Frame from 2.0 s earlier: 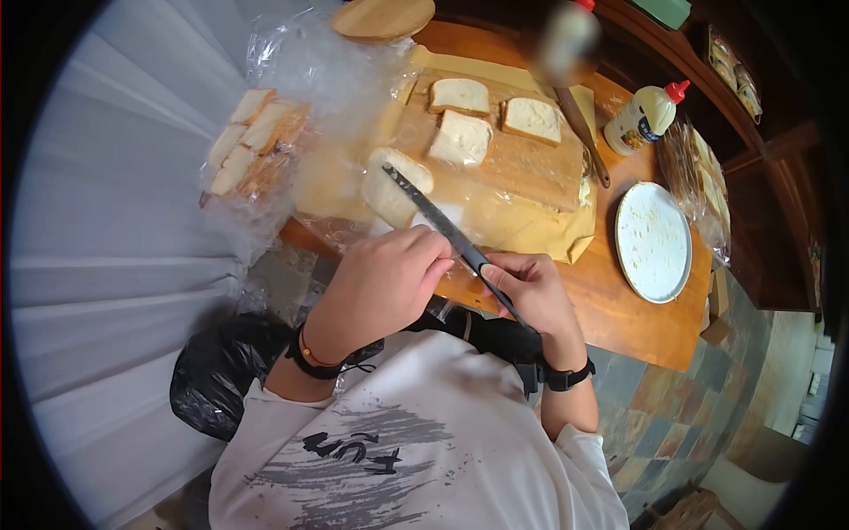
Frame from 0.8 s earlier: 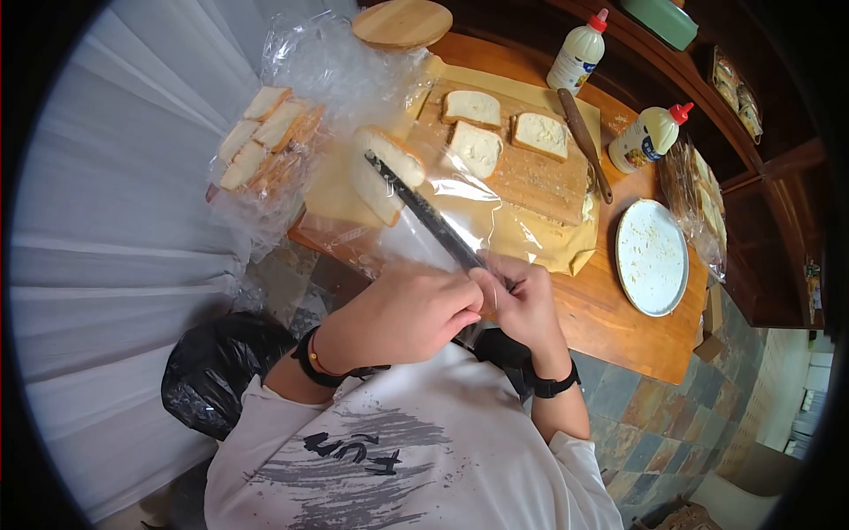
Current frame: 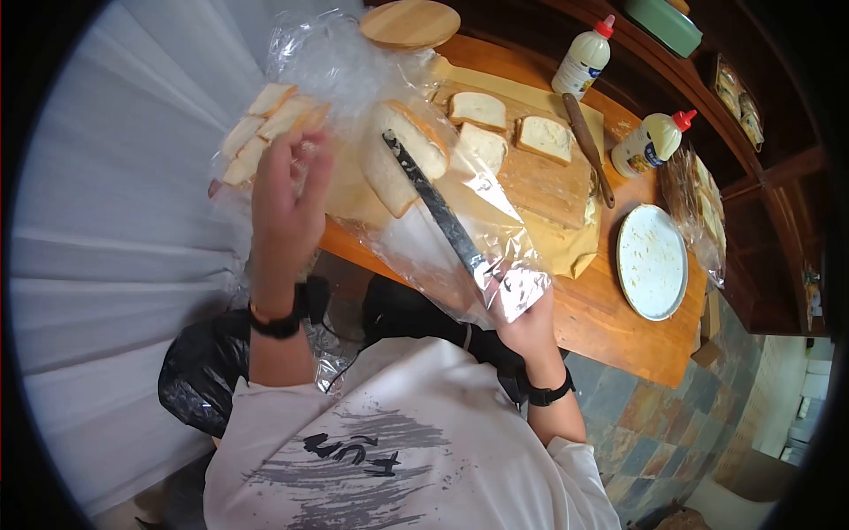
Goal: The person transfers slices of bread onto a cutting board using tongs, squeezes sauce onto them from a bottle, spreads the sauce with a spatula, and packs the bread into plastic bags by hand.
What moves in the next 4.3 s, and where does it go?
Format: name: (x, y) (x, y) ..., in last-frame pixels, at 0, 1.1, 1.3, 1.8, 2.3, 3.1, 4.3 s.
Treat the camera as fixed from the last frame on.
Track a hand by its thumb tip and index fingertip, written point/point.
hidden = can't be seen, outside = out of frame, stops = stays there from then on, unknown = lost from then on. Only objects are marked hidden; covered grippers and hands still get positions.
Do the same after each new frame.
black tongs: (448, 223) (427, 237) (423, 233) (435, 231) (499, 265) (558, 242) (550, 204)
clear plastic bag: (431, 219) (383, 249) (379, 244) (384, 244) (392, 243) (404, 230) (403, 226)
slice of white bread: (403, 156) (374, 191) (369, 191) (372, 189) stops
slice of white bread: (479, 150) (479, 150) (479, 150) (479, 150) (479, 150) (479, 150) (497, 129)
left hand: (334, 163)/(335, 152) (339, 197)/(332, 207) (332, 193)/(325, 185) (357, 209)/(362, 190) (378, 216)/(372, 194) (449, 286)/(449, 264) (440, 269)/(420, 270)
right hand: (484, 281)/(484, 273) (451, 265)/(451, 283) (444, 254)/(450, 279) (455, 242)/(455, 262) (539, 293)/(538, 297) (578, 264)/(575, 277) (567, 239)/(557, 239)

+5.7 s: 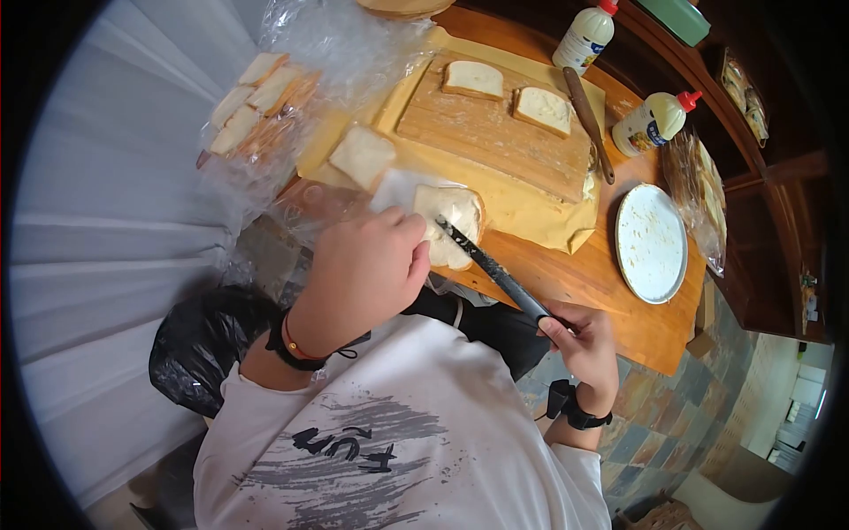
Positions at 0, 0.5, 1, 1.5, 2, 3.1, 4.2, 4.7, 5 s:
black tongs: (504, 281) (499, 274) (538, 275) (535, 281) (486, 271) (390, 213) (480, 203) (465, 249) (392, 215)
clear plastic bag: (371, 196) (367, 196) (388, 189) (422, 160) (397, 184) (371, 194) (384, 182) (381, 189) (375, 196)
slice of white bread: (448, 225) (438, 219) (484, 215) (481, 225) (414, 195) (332, 217) (352, 202) (350, 207) (344, 205)
left hand: (415, 244)/(404, 249) (395, 247)/(389, 247) (414, 233)/(397, 239) (456, 210)/(433, 212) (453, 229)/(444, 227) (427, 244)/(435, 227) (436, 221)/(429, 217) (441, 227)/(436, 228) (444, 232)/(439, 231)
right hand: (540, 320)/(539, 315) (535, 314)/(536, 309) (569, 320)/(569, 315) (567, 318)/(565, 315) (515, 296)/(508, 285) (463, 224)/(449, 215) (524, 209)/(540, 203) (493, 257)/(504, 258) (467, 259)/(478, 263)

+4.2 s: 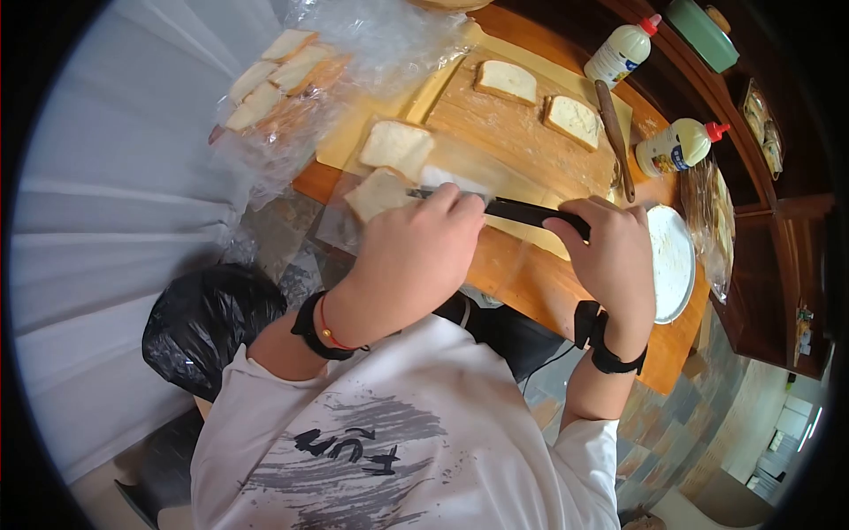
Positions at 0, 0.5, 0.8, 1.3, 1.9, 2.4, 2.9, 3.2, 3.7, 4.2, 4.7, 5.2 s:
black tongs: (511, 211) (488, 254) (416, 211) (386, 218) (426, 212) (435, 207) (576, 249) (612, 254) (607, 220) (593, 186) (625, 190) (583, 291)
clear plastic bag: (418, 179) (414, 187) (407, 193) (397, 190) (405, 190) (410, 189) (428, 179) (437, 186) (441, 181) (444, 177) (434, 177) (447, 179)
slice of white bread: (379, 196) (376, 200) (366, 196) (353, 204) (355, 196) (357, 196) (368, 190) stops
slice of white bread: (573, 121) (573, 121) (573, 121) (573, 121) (573, 121) (573, 121) (573, 121) (573, 121) (573, 121) (574, 119) (615, 113) (557, 235)
left hand: (467, 225)/(461, 221) (472, 232)/(466, 233) (475, 238)/(469, 236) (468, 240)/(461, 237) (478, 243)/(466, 241) (478, 238)/(469, 236) (475, 222)/(465, 217) (490, 244)/(481, 233) (482, 246)/(471, 245) (481, 241)/(471, 240) (474, 233)/(462, 233) (478, 224)/(465, 225)
right hand: (554, 222)/(570, 218) (516, 266)/(525, 267) (489, 265)/(498, 269) (486, 258)/(496, 253) (481, 238)/(488, 235) (499, 236)/(510, 237) (607, 297)/(607, 294) (619, 286)/(611, 296) (615, 232)/(601, 252) (600, 192)/(583, 203) (627, 224)/(613, 222) (603, 339)/(594, 345)

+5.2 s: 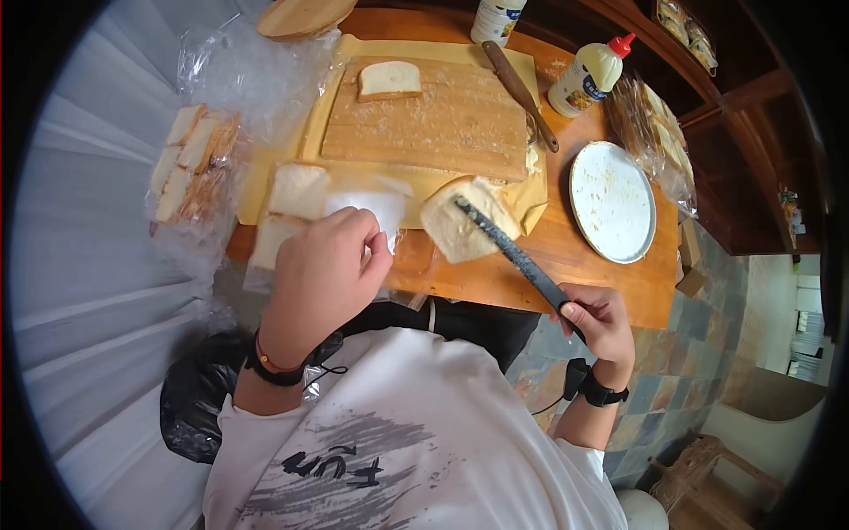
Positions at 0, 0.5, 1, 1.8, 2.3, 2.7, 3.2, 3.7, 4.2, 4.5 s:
black tongs: (523, 262) (485, 281) (434, 263) (503, 251) (463, 221) (452, 222) (446, 236) (455, 243) (437, 234) (466, 234)
clear plastic bag: (332, 209) (323, 208) (316, 225) (320, 219) (320, 216) (318, 216) (322, 219) stops
slice of white bread: (468, 219) (423, 245) (351, 217) (371, 206) (369, 203) (367, 201) stops
left hand: (377, 240)/(364, 246) (366, 241)/(354, 248) (378, 259)/(369, 260) (375, 246)/(364, 250) (383, 246)/(372, 249) (381, 246)/(370, 249) (386, 245)/(375, 249) (392, 249)/(383, 250) (397, 251)/(386, 254) (391, 247)/(382, 248)
right hand: (560, 306)/(554, 313) (528, 314)/(525, 322) (464, 279)/(461, 285) (540, 289)/(539, 284) (501, 237)/(502, 230) (495, 242)/(490, 241) (480, 265)/(482, 265) (499, 270)/(505, 272) (473, 255)/(468, 260) (505, 260)/(505, 255)

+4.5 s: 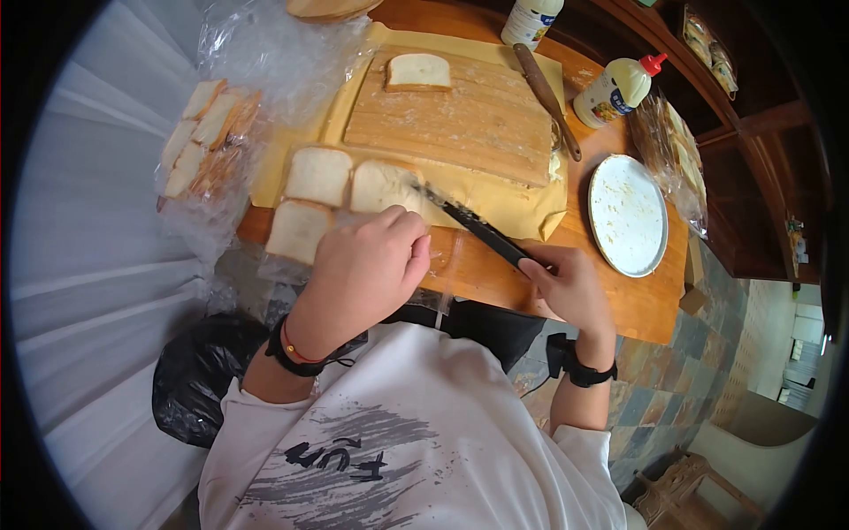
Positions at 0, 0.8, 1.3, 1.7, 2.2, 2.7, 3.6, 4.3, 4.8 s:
black tongs: (487, 235) (514, 161) (473, 122) (480, 119) (565, 201) (525, 287) (470, 309) (502, 314) (542, 283)
slice of white bread: (418, 72) (418, 72) (415, 69) (419, 64) (507, 136) (463, 233) (421, 248) (434, 258) (437, 260)
right hand: (524, 264)/(523, 259) (533, 176)/(528, 195) (482, 127)/(479, 148) (494, 131)/(489, 147) (585, 231)/(574, 241) (558, 320)/(551, 330) (494, 332)/(484, 337) (538, 347)/(534, 338) (576, 318)/(570, 311)

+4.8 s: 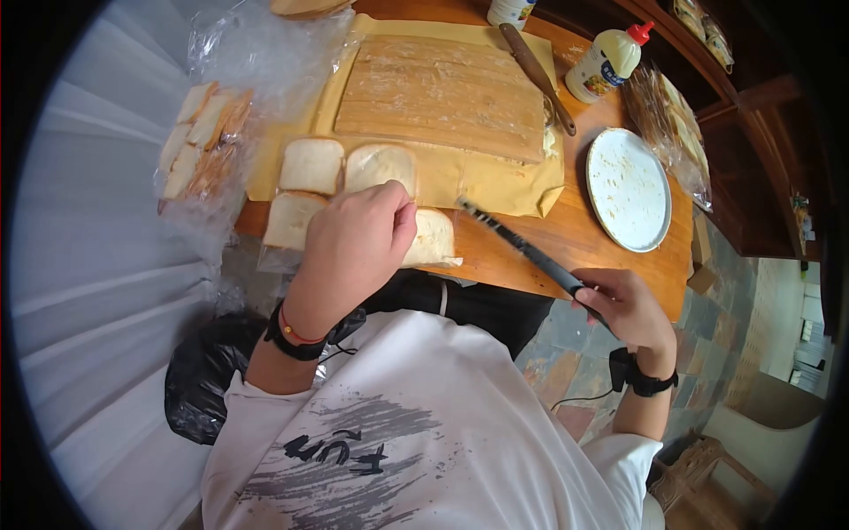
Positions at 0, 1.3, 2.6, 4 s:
black tongs: (541, 260) (486, 255) (527, 252) (574, 186)
slice of white bread: (428, 238) (409, 230) (428, 240) (402, 251)
left hand: (406, 211)/(396, 212) (399, 215)/(389, 218) (413, 221)/(400, 224) (412, 228)/(401, 228)
right hand: (579, 294)/(572, 287) (516, 263)/(519, 280) (572, 270)/(570, 258) (610, 220)/(608, 210)

